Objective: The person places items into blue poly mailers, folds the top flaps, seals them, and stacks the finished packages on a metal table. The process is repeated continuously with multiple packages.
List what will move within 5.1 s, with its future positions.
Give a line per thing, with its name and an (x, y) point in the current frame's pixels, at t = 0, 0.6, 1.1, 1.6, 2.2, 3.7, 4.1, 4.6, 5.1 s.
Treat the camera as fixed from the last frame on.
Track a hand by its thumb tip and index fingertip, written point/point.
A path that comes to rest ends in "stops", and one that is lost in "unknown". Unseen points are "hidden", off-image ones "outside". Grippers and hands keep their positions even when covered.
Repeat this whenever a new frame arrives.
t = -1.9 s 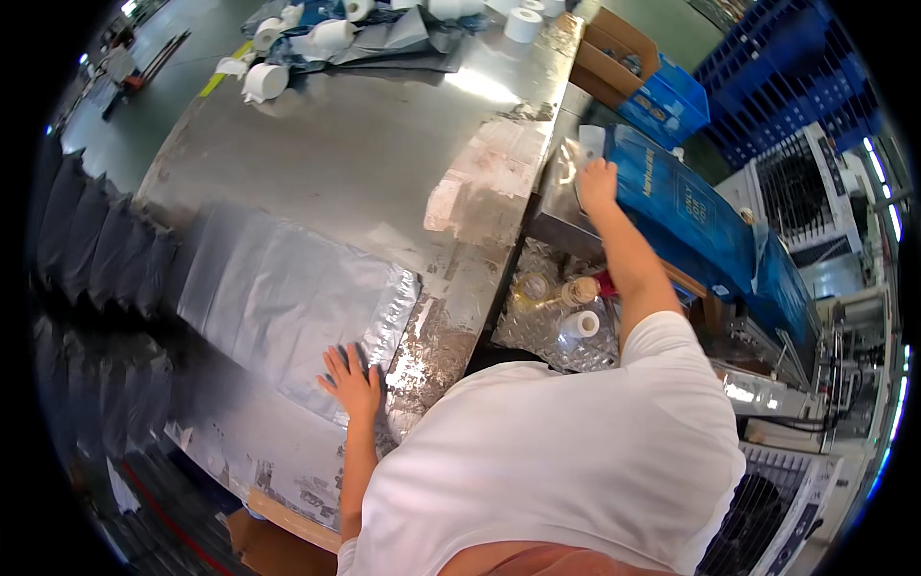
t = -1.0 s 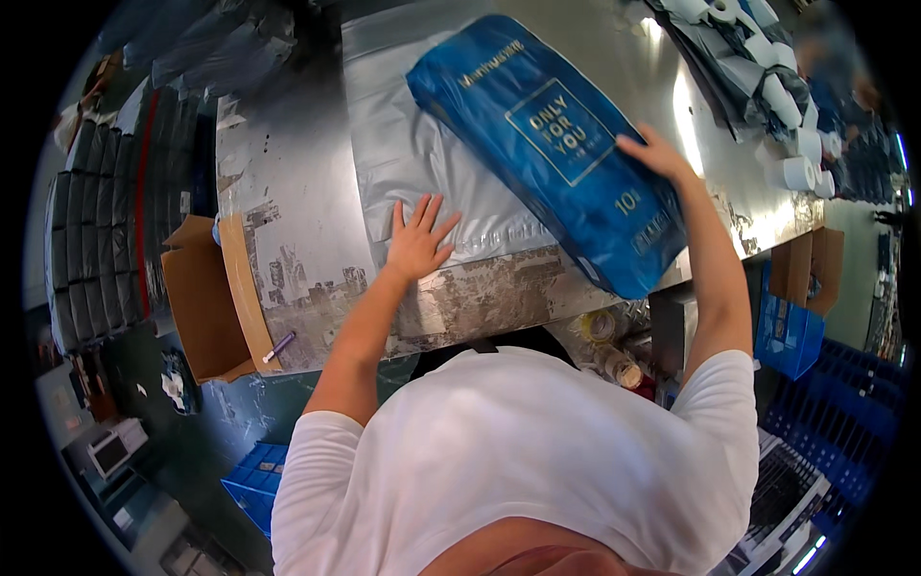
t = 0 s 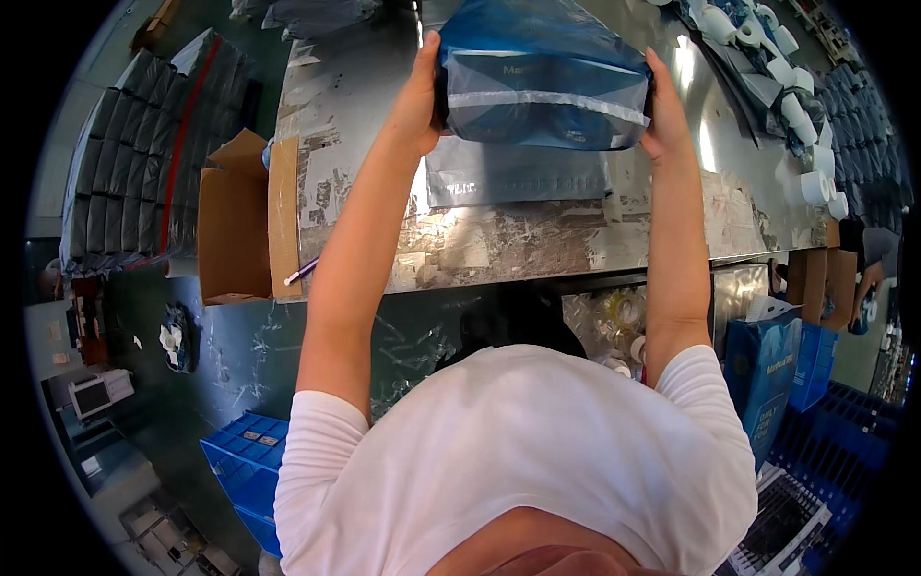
blue Manhua tissue pack: (540, 65) (525, 156) (521, 248) (518, 253) (520, 246) (513, 237) (511, 264) (515, 298) hidden
grey poly mailer: (515, 173) (515, 173) (476, 86) (499, 89) (486, 66) (500, 66) (502, 119) (502, 161) (514, 129)
left hand: (431, 34)/(474, 57) (463, 249)/(465, 230) (447, 184)/(449, 174) (452, 182)/(454, 177) (450, 118)/(455, 119) (439, 145)/(437, 144) (435, 205)/(436, 204) (447, 299)/(449, 288) (464, 275)/(465, 259)
right hand: (652, 53)/(619, 53) (593, 231)/(575, 226) (594, 200)/(572, 198) (585, 167)/(587, 161) (590, 126)/(584, 124) (568, 159)/(573, 160) (567, 208)/(573, 209) (569, 293)/(566, 299) (569, 275)/(570, 273)

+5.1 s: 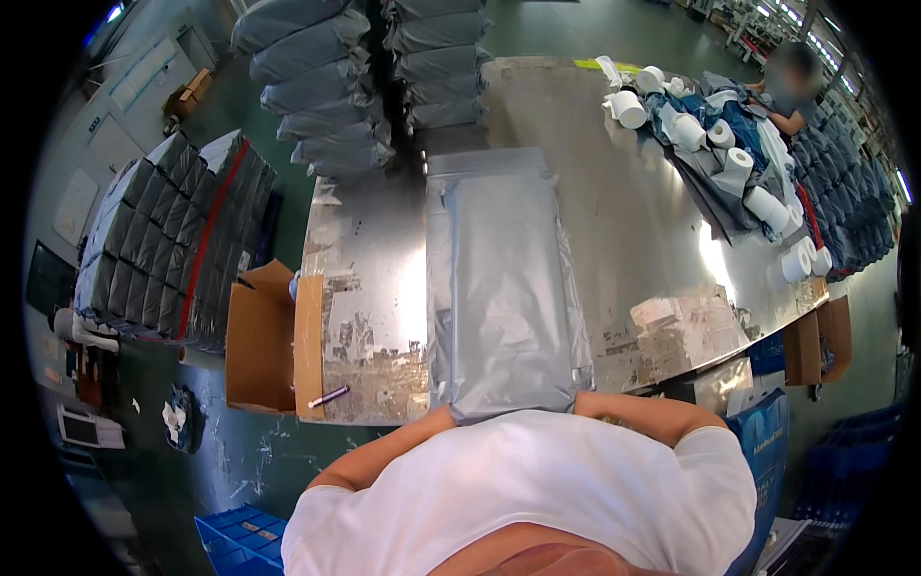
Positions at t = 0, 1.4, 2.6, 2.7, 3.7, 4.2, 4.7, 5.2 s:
grey poly mailer: (509, 295) (512, 250) (507, 202) (504, 205) (504, 186) (405, 78) hidden hidden
grey poly mailer: hidden hidden (507, 314) (507, 314) (507, 314) (507, 314) (507, 314) (514, 222)
left hand: (469, 415)/(469, 402) (451, 352)/(454, 353) (436, 254)/(440, 272) (437, 255)/(440, 274) (472, 215)/(472, 211) (364, 230)/(312, 132) outside (503, 247)/(502, 216)
right hand: (562, 410)/(564, 408) (455, 340)/(459, 335) (577, 254)/(575, 270) (575, 258)/(574, 275) (566, 229)/(551, 239) (529, 152)/(520, 128) outside (520, 345)/(519, 337)

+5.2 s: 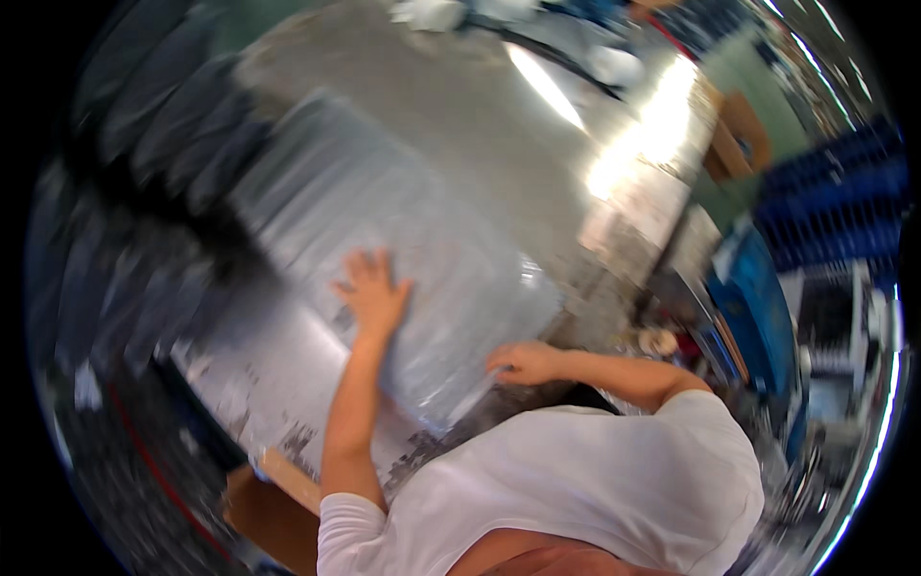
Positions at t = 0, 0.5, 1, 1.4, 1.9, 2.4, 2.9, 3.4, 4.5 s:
blue Manhua tissue pack: (753, 310) (770, 298) (690, 245) (454, 161) (445, 197) (437, 337) (556, 572) (489, 437) (501, 423)
grey poly mailer: (396, 259) (414, 246) (421, 268) (436, 278) (436, 278) (436, 278) (436, 278) (436, 278) (383, 279)
left hand: (398, 284)/(370, 251) (404, 295)/(390, 258) (426, 322)/(412, 294) (434, 313)/(419, 300) (469, 344)/(452, 322) (376, 349)/(375, 346) (385, 403)/(389, 393) (451, 452)/(467, 452) (357, 317)/(355, 311)
right hand: (501, 371)/(491, 362) (705, 261)/(706, 258) (559, 112)/(545, 98) (521, 150)/(516, 132) (488, 171)/(484, 156) (457, 292)/(456, 287) (530, 291)/(527, 301) (580, 338)/(577, 357) (470, 221)/(466, 209)

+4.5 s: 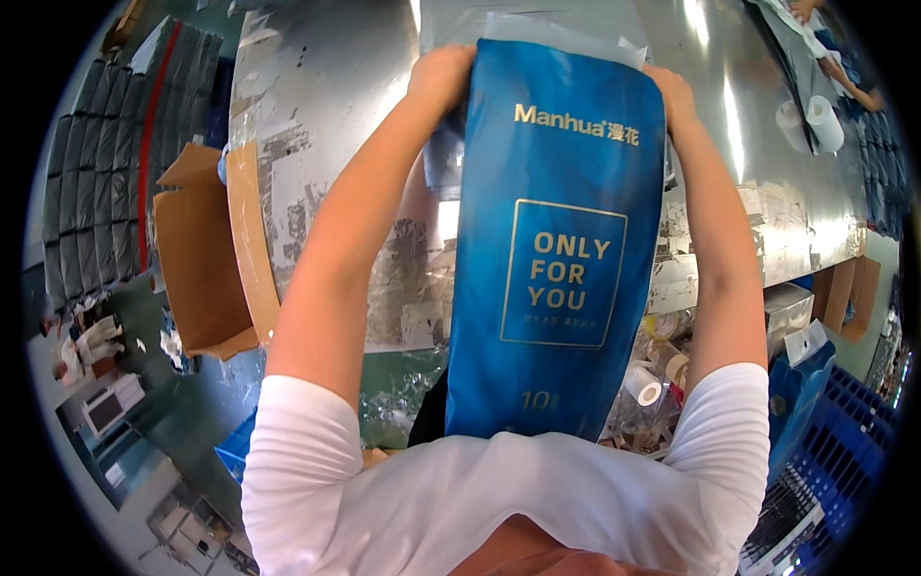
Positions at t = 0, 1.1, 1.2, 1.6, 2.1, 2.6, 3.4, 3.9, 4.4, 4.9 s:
grey poly mailer: (532, 22) (565, 165) (554, 95) (578, 73) (552, 116) (547, 149) (601, 31) (566, 16) outside hidden
left hand: (462, 60)/(464, 55) (457, 328)/(454, 316) (455, 262)/(446, 254) (467, 275)/(450, 272) (458, 280)/(455, 283) (445, 288)/(450, 290) (434, 139)/(439, 156) (463, 133)/(459, 143) (504, 34)/(515, 48) unknown
right hand: (642, 79)/(645, 70) (614, 291)/(614, 282) (626, 247)/(629, 242) (583, 307)/(594, 301) (561, 262)/(566, 249) (608, 346)/(607, 343) (684, 191)/(676, 201) (638, 161)/(636, 163) (664, 108)/(631, 111) (808, 27)/outside

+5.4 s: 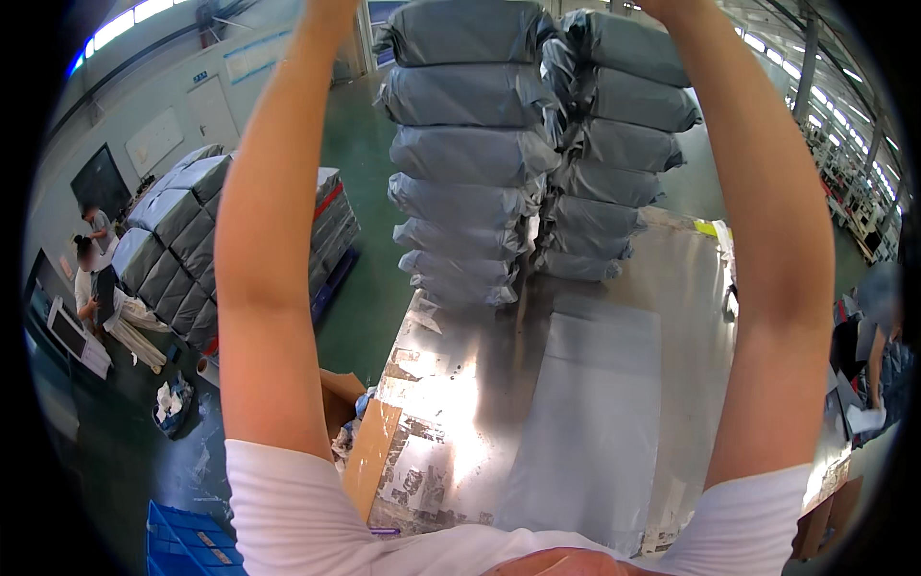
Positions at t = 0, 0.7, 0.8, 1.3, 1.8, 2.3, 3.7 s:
blue Manhua tissue pack: hidden hidden hidden hidden outside (623, 484) outside
grey poly mailer: (590, 425) (631, 426) (640, 443) (672, 457) outside stops
left hand: outside (571, 468)/(586, 437) (579, 462)/(591, 435) (576, 469)/(595, 450) (571, 545)/(586, 526) (565, 544)/(579, 524) (543, 560)/(550, 534)
right hand: outside (583, 534)/(585, 521) (603, 556)/(608, 544) outside/(743, 574) outside (708, 430)/(723, 408) (674, 569)/(682, 545)

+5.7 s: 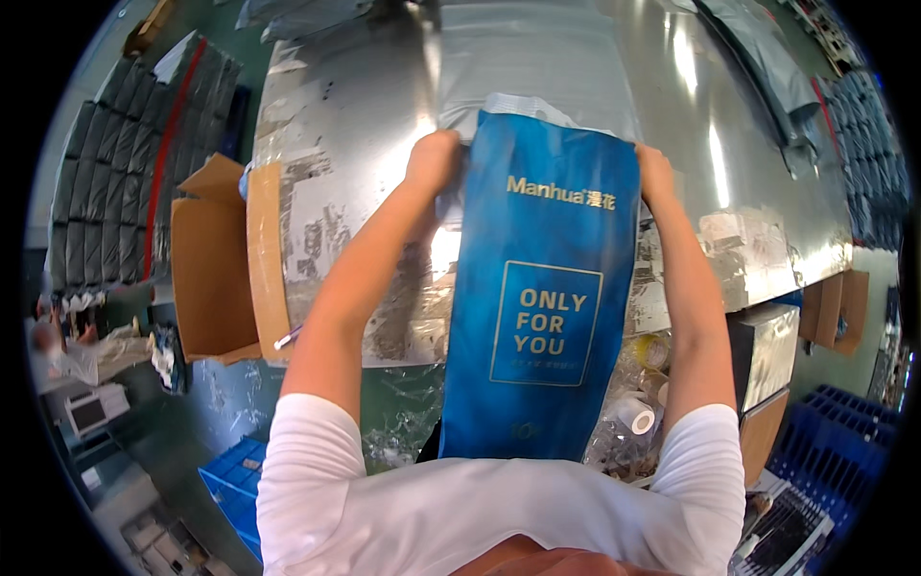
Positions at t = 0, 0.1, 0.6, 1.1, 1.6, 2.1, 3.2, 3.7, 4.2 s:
blue Manhua tissue pack: (544, 288) (540, 291) (534, 302) (517, 393) hidden hidden hidden hidden hidden
grey poly mailer: (532, 72) (540, 72) (556, 82) (545, 231) (572, 147) (568, 139) (566, 163) (584, 126) (571, 83)
left hand: (454, 151)/(454, 150) (466, 140)/(464, 137) (461, 178)/(461, 178) (440, 365)/(433, 362) (462, 296)/(446, 296) (461, 297)/(449, 296) (435, 300)/(442, 293) (447, 245)/(464, 239) (428, 145)/(431, 174)
right hand: (631, 163)/(629, 160) (629, 151)/(623, 144) (624, 199)/(624, 196) (589, 387)/(594, 377) (615, 336)/(624, 333) (525, 232)/(540, 220) (594, 425)/(593, 421) (644, 268)/(638, 259) (641, 189)/(635, 209)

